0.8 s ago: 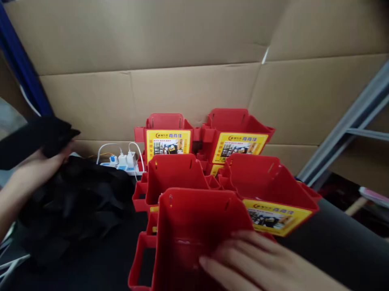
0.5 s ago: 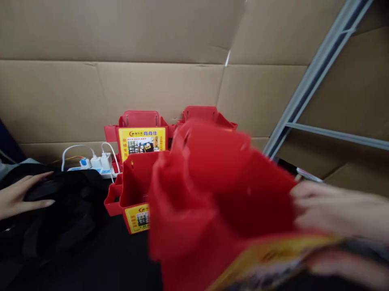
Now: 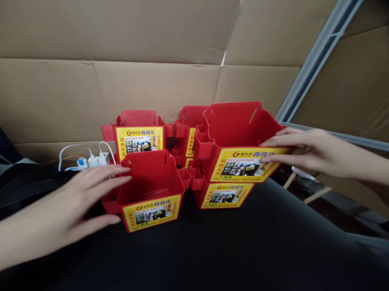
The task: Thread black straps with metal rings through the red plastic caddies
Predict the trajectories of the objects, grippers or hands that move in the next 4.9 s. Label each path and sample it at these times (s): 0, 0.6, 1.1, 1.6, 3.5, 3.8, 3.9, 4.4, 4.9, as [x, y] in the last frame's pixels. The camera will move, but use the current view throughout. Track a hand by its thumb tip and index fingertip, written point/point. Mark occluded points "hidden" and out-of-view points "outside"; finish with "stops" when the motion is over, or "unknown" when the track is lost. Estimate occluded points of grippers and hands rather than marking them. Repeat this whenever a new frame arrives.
red plastic caddy with yellow label: [238, 144] [236, 140] [232, 145] [229, 149] stops
red plastic caddy with yellow label: [150, 191] [146, 192] [146, 192] [143, 192] [138, 184] stops
right hand: [266, 157]/[258, 151] [259, 152]/[252, 144] unknown

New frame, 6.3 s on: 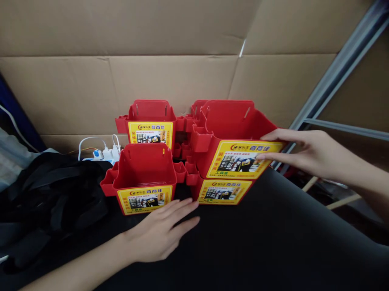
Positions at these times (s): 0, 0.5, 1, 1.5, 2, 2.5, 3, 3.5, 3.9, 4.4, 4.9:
red plastic caddy with yellow label: [234, 141] [245, 129] [197, 234] [179, 217] stops
black strap with metal ring: hidden hidden hidden [81, 171] [155, 133] [199, 127] [174, 157] [205, 122] [178, 147] [226, 126] [247, 95]
left hand: [178, 231]/[198, 217] [207, 207]/[217, 193] [132, 206]/[143, 189] [94, 177]/[91, 163] [164, 135]/[161, 137] [152, 149]/[144, 158] [170, 154]/[169, 161] [128, 142]/[109, 155] [164, 146]/[161, 154] [130, 135]/[127, 139] [159, 104]/[159, 102]
right hand: [269, 138]/[271, 137] [285, 117]/[276, 113] [237, 270]/[235, 269] [204, 247]/[186, 232] [171, 155]/[161, 113] [246, 104]/[240, 103] [180, 152]/[166, 143] [247, 117]/[239, 120] [174, 150]/[170, 139] [242, 125]/[246, 129] [262, 102]/[279, 116]

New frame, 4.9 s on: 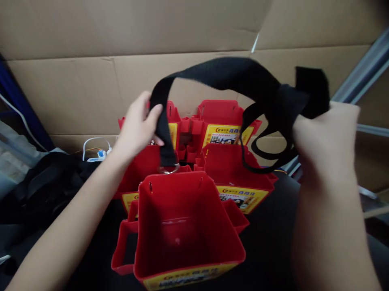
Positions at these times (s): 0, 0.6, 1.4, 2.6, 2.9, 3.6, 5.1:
red plastic caddy with yellow label: [182, 230] [182, 230] [182, 230] [166, 231] stops
black strap with metal ring: [261, 93] [220, 154] [212, 162] [216, 173] [220, 173] [207, 180] [208, 174]
left hand: [161, 104]/[162, 102] [175, 144]/[184, 139] [200, 166]/[203, 154] [168, 184]/[174, 186] stops
right hand: [280, 101]/[301, 118] [220, 137]/[220, 124] [203, 157]/[199, 159] [204, 171]/[198, 171] [205, 157]/[200, 162] [194, 182]/[185, 187] [203, 178]/[197, 180]

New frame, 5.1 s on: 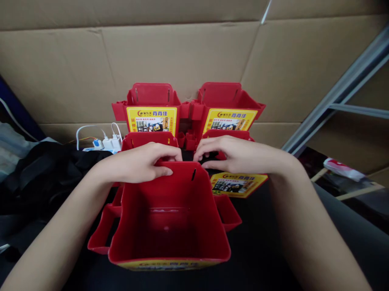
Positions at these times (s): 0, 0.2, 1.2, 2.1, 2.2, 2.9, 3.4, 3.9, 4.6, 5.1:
red plastic caddy with yellow label: [168, 217] [168, 217] [170, 217] [180, 227] [180, 227] [188, 210] [189, 219] [184, 219] [174, 225] [183, 222]
black strap with metal ring: [210, 159] [209, 161] [210, 159] [182, 190] [171, 192] [206, 171] [202, 172] [188, 180] [193, 198] [220, 191]
left hand: [171, 169]/[175, 170] [170, 170]/[175, 171] [170, 169]/[176, 170] [187, 168]/[195, 166] [194, 174]/[193, 179] [179, 272]/outside [195, 225]/[185, 236] [203, 183]/[196, 185] outside [193, 228]/[222, 182]
right hand: [205, 163]/[198, 166] [199, 165]/[195, 169] [200, 163]/[186, 162] [180, 175]/[171, 176] [188, 170]/[184, 154] [207, 170]/[202, 174] [206, 170]/[199, 175] [205, 173]/[202, 176] [201, 179]/[198, 183] [208, 162]/[194, 157]

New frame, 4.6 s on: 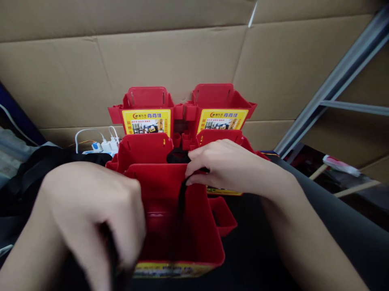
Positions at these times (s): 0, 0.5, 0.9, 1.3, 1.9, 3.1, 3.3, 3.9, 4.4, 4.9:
red plastic caddy with yellow label: [168, 221] [177, 220] stops
black strap with metal ring: [182, 194] [208, 186] [199, 193] [199, 195] [185, 224] [156, 188] [170, 194] [174, 177] [154, 158] [149, 209]
left hand: outside [182, 222]/[210, 179] [175, 191]/[179, 198] [173, 191]/[177, 197] [169, 235]/[174, 241] [102, 155]/[112, 152] [107, 163]/[118, 168] [78, 149]/[75, 155] [118, 157]/[125, 174] [140, 185]/[158, 203]
right hand: [193, 177]/[191, 181] [197, 160]/[186, 156] [191, 160]/[174, 154] [209, 174]/[189, 168] [210, 124]/[215, 113] [216, 224]/[214, 223] [185, 212]/[150, 162] [278, 217]/[301, 241] [215, 63]/[227, 107] [138, 149]/[135, 178]

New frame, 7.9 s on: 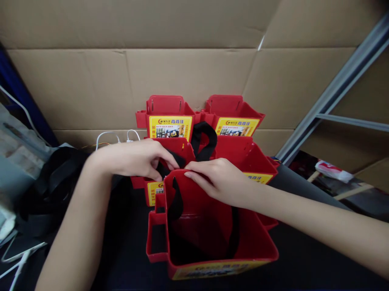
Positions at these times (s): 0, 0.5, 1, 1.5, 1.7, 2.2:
black strap with metal ring: [177, 198] [183, 204] [169, 168] [163, 147] [187, 129] [214, 132]
left hand: [157, 173]/[174, 172] [156, 162]/[175, 149] [141, 144]/[148, 144] [162, 132]/[171, 137] [183, 143]/[189, 140] [152, 153]/[155, 143]
right hand: [187, 174]/[186, 176] [188, 174]/[189, 177] [188, 175]/[188, 178] [179, 129]/[173, 156] [190, 100]/[183, 110] [266, 86]/[258, 93]

